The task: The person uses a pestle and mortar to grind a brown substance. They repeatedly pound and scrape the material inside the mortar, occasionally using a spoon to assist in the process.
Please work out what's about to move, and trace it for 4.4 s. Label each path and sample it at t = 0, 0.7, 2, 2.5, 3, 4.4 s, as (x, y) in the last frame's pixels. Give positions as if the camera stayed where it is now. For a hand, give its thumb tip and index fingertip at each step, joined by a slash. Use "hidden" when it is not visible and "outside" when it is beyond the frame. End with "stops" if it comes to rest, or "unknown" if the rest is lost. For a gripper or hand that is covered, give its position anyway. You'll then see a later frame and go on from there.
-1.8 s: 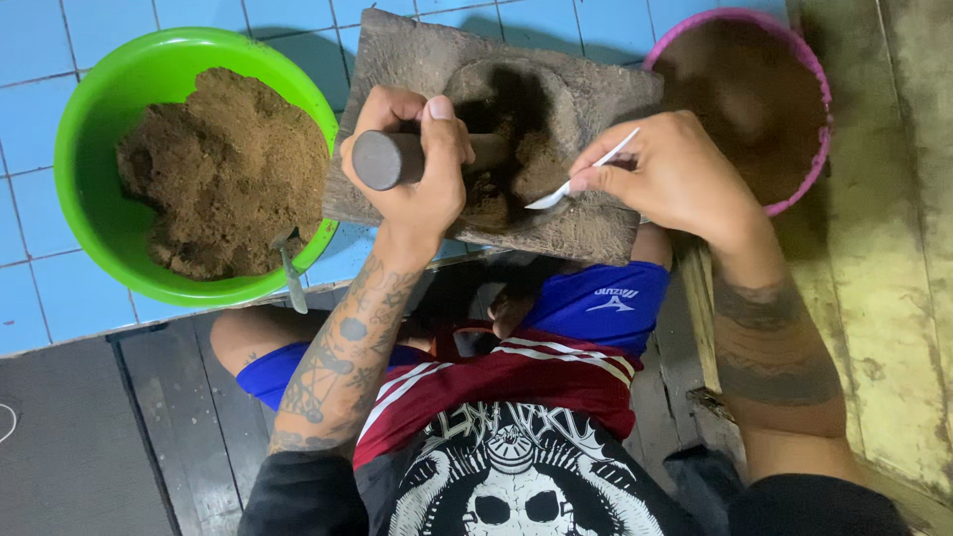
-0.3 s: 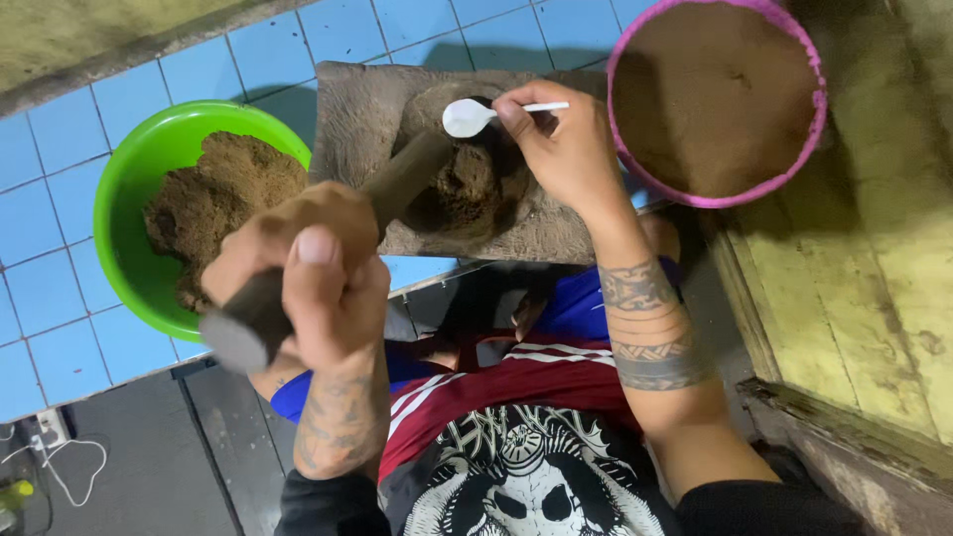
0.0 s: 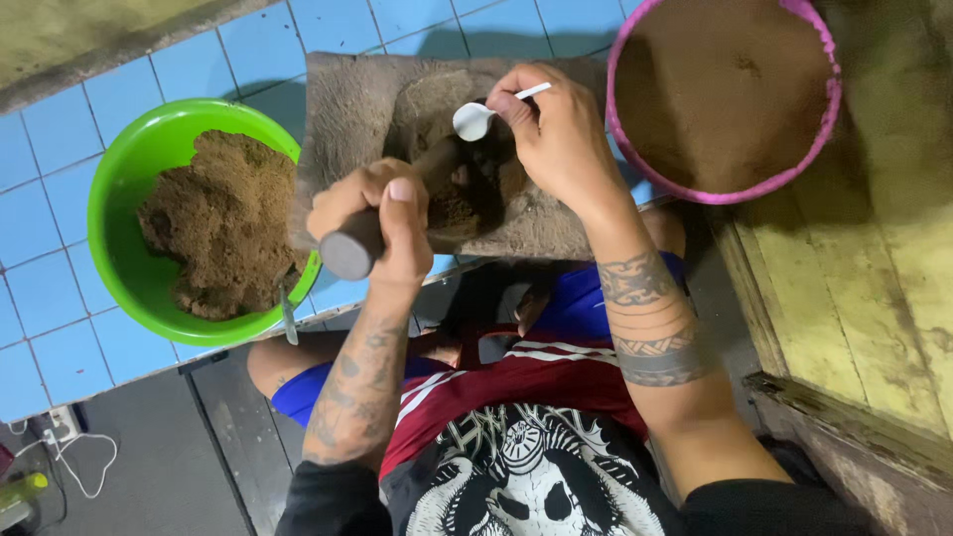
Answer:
dark wooden pestle: (399, 198) (401, 222) (329, 297) (385, 263) (387, 236) (375, 261)
small white plastic spoon: (497, 106) (486, 117) (468, 150) (474, 139) (474, 121) (443, 148)
left hand: (394, 172)/(390, 220) (415, 211)/(412, 240) (340, 353)/(352, 383) (404, 262)/(395, 298) (403, 242)/(400, 277) (383, 264)/(390, 302)
right hand: (493, 95)/(500, 105) (488, 125)/(472, 121) (486, 156)/(453, 148) (488, 137)/(466, 147) (473, 124)/(470, 130) (443, 150)/(424, 156)

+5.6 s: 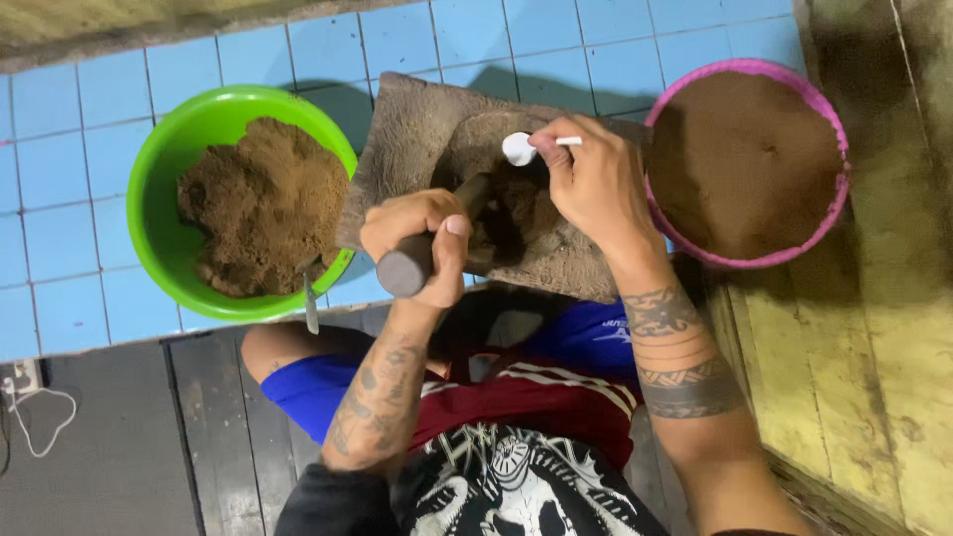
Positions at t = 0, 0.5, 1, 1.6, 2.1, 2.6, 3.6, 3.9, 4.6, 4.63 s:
dark wooden pestle: (444, 225) (425, 274) (420, 291) (447, 275) (488, 276) (483, 275) (459, 280) stops
small white plastic spoon: (542, 144) (549, 159) (524, 176) (550, 153) (530, 162) (470, 181) (504, 148) (508, 151) (520, 170) (520, 168)
left hand: (456, 209)/(451, 252) (442, 280)/(436, 315) (442, 279)/(428, 322) (467, 264)/(449, 309) (533, 295)/(500, 313) (525, 297)/(494, 316) (500, 300)/(470, 319) (504, 297)/(473, 326) (476, 282)/(470, 316) (472, 280)/(468, 313)
right hand: (537, 137)/(537, 150) (542, 148)/(542, 163) (513, 182)/(529, 190) (545, 144)/(539, 156) (523, 157)/(523, 157) (461, 178)/(461, 184) (491, 138)/(500, 153) (494, 134)/(501, 159) (496, 158)/(509, 166) (498, 160)/(510, 167)

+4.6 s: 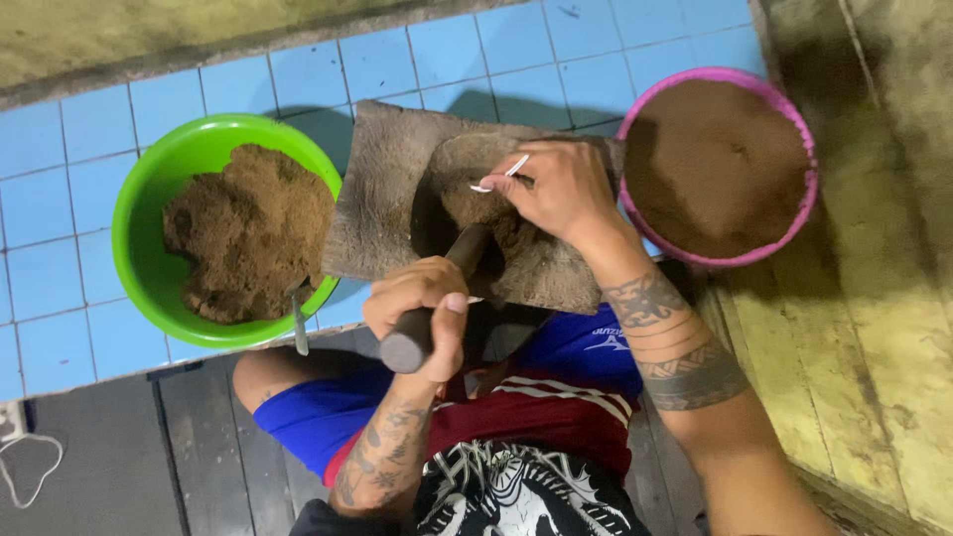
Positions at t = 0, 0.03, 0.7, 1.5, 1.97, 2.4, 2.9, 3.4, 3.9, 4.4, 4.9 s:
dark wooden pestle: (444, 283) (442, 281) (428, 249) (428, 265) (421, 263) (419, 260) (426, 264) (430, 259) (423, 266) (436, 270) (433, 269)
small white plastic spoon: (502, 177) (501, 175) (509, 151) (487, 178) (486, 168) (510, 168) (505, 170) (509, 164) (501, 180) (498, 171) (467, 187)
left hand: (462, 287)/(459, 322) (458, 285)/(456, 319) (431, 250)/(433, 285) (455, 257)/(436, 296) (442, 253)/(427, 294) (442, 250)/(422, 291) (443, 254)/(434, 294) (432, 284)/(434, 309) (428, 276)/(429, 310) (457, 263)/(443, 303) (455, 256)/(440, 298)
right hand: (477, 166)/(491, 174) (480, 168)/(492, 175) (496, 155)/(501, 159) (498, 173)/(482, 183) (487, 168)/(469, 175) (511, 183)/(501, 191) (521, 171)/(498, 181) (515, 165)/(501, 173) (514, 186)/(496, 181) (486, 170)/(486, 171) (462, 178)/(470, 182)

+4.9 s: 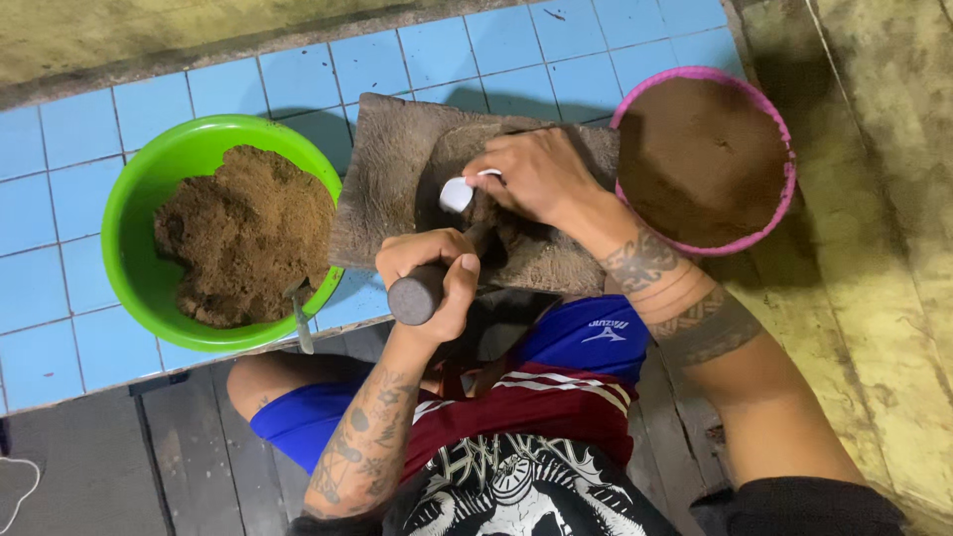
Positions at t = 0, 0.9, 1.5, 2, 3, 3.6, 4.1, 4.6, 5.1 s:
dark wooden pestle: (450, 259) (453, 260) (449, 261) (467, 269) (450, 282) (467, 268) (468, 242) (464, 290) (475, 247)
small white plastic spoon: (471, 183) (515, 172) (490, 165) (514, 196) (507, 187) (505, 198) (525, 160) (505, 189) (511, 188)
left hand: (473, 246)/(457, 289) (474, 247)/(456, 289) (471, 248)/(456, 288) (486, 263)/(465, 300) (470, 311)/(449, 342) (498, 271)/(479, 309) (496, 237)/(470, 271) (422, 309)/(470, 333) (498, 257)/(490, 287)
right hand: (466, 174)/(473, 179) (523, 172)/(503, 173) (496, 169)/(481, 174) (519, 205)/(507, 208) (522, 193)/(506, 196) (510, 205)/(509, 216) (513, 161)/(517, 170) (513, 201)/(502, 204) (516, 189)/(508, 202)

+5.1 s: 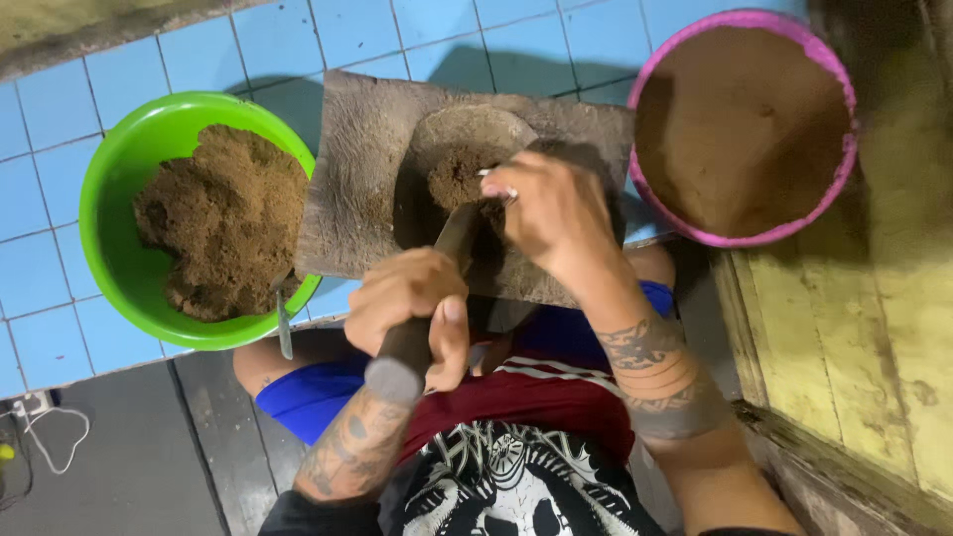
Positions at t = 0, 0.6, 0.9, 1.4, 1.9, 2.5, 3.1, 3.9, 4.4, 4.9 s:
dark wooden pestle: (435, 280) (426, 282) (431, 272) (398, 283) (398, 349) (393, 305) (384, 301) (392, 298) (422, 279) (395, 314)
small white plastic spoon: (499, 183) (505, 176) (499, 114) (481, 162) (484, 155) (487, 146) (453, 191) (536, 159) (521, 166) (511, 180)
left hand: (459, 296)/(454, 323) (435, 317)/(429, 342) (447, 301)/(433, 324) (412, 295)/(404, 320) (425, 347)/(419, 386) (416, 299)/(397, 324) (413, 292)/(395, 320) (380, 285)/(390, 318) (440, 266)/(432, 296) (410, 326)/(418, 343)
right hand: (505, 184)/(496, 198) (509, 175)/(492, 176) (514, 120)/(478, 128) (518, 156)/(488, 166) (506, 195)/(491, 205) (496, 156)/(473, 154) (493, 195)/(450, 211) (530, 146)/(534, 158) (518, 157)/(514, 166) (525, 174)/(505, 184)

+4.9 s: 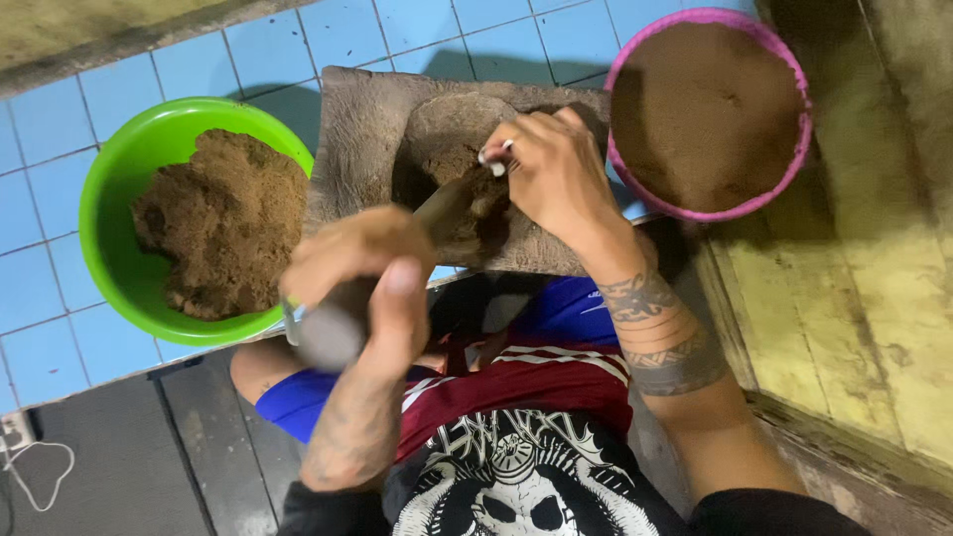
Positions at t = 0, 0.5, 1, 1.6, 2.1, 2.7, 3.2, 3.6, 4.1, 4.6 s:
dark wooden pestle: (407, 250) (358, 257) (405, 231) (416, 219) (398, 225) (385, 232) (429, 253) (421, 274) (403, 230) (413, 216)
small white plastic spoon: (499, 155) (477, 154) (490, 127) (488, 131) (522, 136) (498, 148) (488, 149) (480, 156) (508, 133) (493, 131)
left hand: (422, 255)/(427, 281) (341, 267)/(359, 293) (415, 243)/(411, 269) (427, 243)/(415, 275) (398, 231)/(397, 260) (374, 247)/(381, 268) (462, 266)/(452, 295) (445, 272)/(436, 310) (446, 219)/(420, 259) (433, 196)/(414, 231)
right hand: (512, 149)/(494, 158) (490, 158)/(474, 168) (489, 125)/(481, 139) (482, 130)/(480, 128) (502, 116)/(505, 135) (484, 137)/(497, 147) (470, 151)/(483, 156) (489, 161)/(481, 165) (505, 123)/(503, 131) (514, 131)/(489, 128)

